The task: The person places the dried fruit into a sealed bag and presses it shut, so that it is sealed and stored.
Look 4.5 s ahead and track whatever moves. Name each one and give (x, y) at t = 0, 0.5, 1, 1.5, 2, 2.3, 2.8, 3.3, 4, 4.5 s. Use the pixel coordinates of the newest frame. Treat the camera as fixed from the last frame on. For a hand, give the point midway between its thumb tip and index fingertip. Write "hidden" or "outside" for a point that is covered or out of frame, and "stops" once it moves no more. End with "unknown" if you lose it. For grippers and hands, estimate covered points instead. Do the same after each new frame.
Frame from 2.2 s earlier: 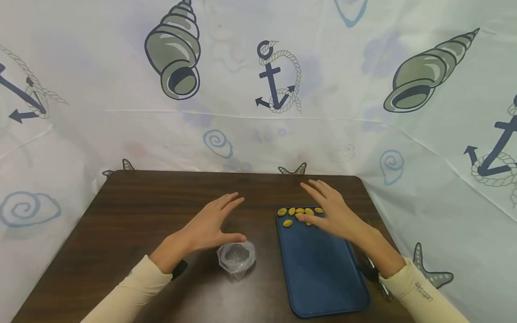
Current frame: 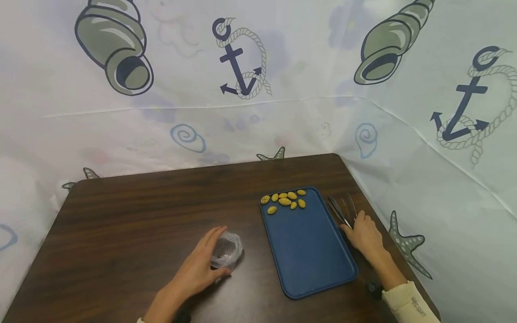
small clear plastic bag: (227, 250) (226, 248) (226, 247) (226, 246) (227, 246) (228, 246) (230, 243) (232, 240) stops
metal tongs: (357, 235) (358, 229) (347, 221) (334, 223) (326, 223) (326, 223) (327, 224) (327, 223) (321, 224) (313, 230)
yellow dried fruit: (301, 204) (301, 204) (301, 204) (301, 204) (301, 204) (302, 202) (302, 202) (302, 200) (294, 199) (281, 206)
right hand: (346, 220) (345, 219) (336, 212) (321, 214) (315, 218) (314, 219) (315, 220) (315, 221) (310, 221) (299, 226)

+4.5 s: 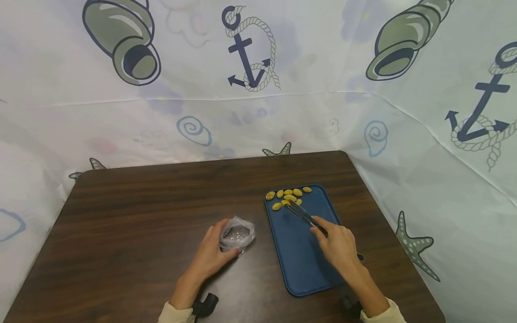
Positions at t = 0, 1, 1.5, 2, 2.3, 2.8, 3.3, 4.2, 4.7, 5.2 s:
metal tongs: (319, 227) (296, 234) (287, 237) (281, 235) (281, 234) (277, 233) (282, 232) (303, 224) (306, 219) (307, 218)
yellow dried fruit: (286, 203) (257, 223) (246, 230) (240, 231) (240, 230) (236, 232) stops
right hand: (304, 223) (282, 233) (271, 237) (265, 236) (265, 235) (262, 233) (267, 232) (286, 221) (291, 214) (292, 214)

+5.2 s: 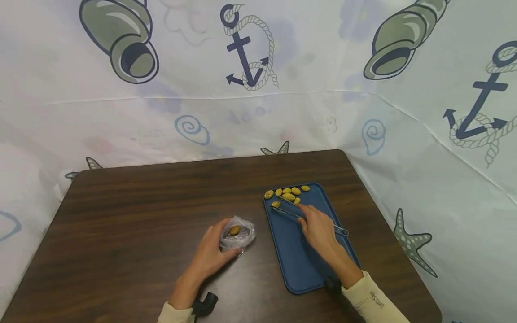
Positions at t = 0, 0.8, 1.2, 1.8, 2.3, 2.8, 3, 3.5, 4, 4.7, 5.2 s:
metal tongs: (305, 216) (310, 215) (313, 216) (304, 220) (295, 225) (282, 232) (279, 236) (280, 236) (280, 236) (298, 224) (313, 222)
yellow dried fruit: (275, 205) (278, 199) (279, 196) (266, 203) (255, 213) (239, 224) (237, 228) (239, 227) (233, 238) stops
right hand: (291, 212) (295, 211) (297, 211) (287, 217) (276, 225) (262, 231) (260, 234) (261, 233) (260, 235) (280, 222) (296, 215)

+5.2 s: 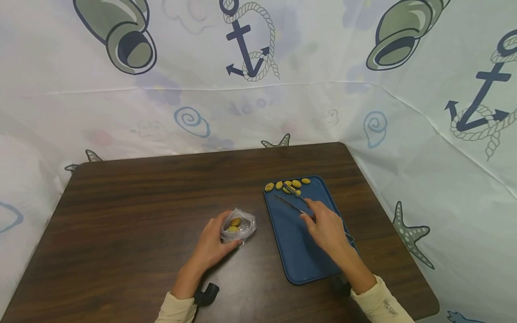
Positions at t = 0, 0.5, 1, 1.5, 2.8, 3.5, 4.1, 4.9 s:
metal tongs: (312, 214) (318, 209) (322, 210) (322, 211) (301, 219) (286, 227) (282, 229) (281, 224)
small yellow dried fruit: (298, 193) (298, 193) (298, 193) (298, 189) (264, 203) (247, 214) (242, 218) (243, 228)
right hand: (295, 207) (304, 205) (309, 207) (308, 208) (284, 215) (268, 226) (262, 227) (263, 222)

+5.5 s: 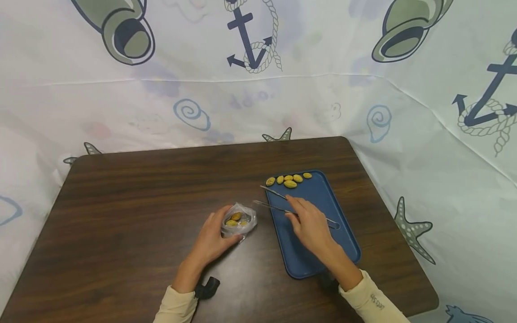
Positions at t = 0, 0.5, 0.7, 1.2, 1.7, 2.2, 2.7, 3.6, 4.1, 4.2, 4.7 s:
metal tongs: (295, 208) (301, 202) (306, 201) (314, 201) (318, 203) (317, 205) (317, 206) (310, 209) (303, 214) (302, 214) (294, 219)
large yellow dried fruit: (290, 184) (290, 184) (290, 184) (290, 184) (290, 184) (289, 185) (286, 185) (271, 191) (261, 198) (260, 199) (250, 208)
right hand: (278, 205) (287, 199) (291, 198) (299, 196) (303, 197) (303, 201) (303, 202) (295, 206) (286, 211) (285, 212) (277, 219)

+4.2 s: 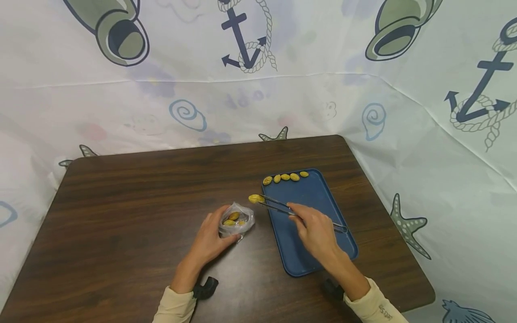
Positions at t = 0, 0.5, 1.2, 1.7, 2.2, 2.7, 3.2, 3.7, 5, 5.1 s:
metal tongs: (298, 213) (291, 217) (281, 221) (281, 221) (284, 219) (297, 211) (306, 203) (314, 201) (330, 191) (330, 191)
large yellow dried fruit: (256, 198) (247, 207) (237, 215) (236, 214) (241, 219) stops
right hand: (281, 211) (273, 217) (263, 221) (262, 220) (267, 217) (280, 208) (291, 200) (298, 196) (315, 188) (315, 186)

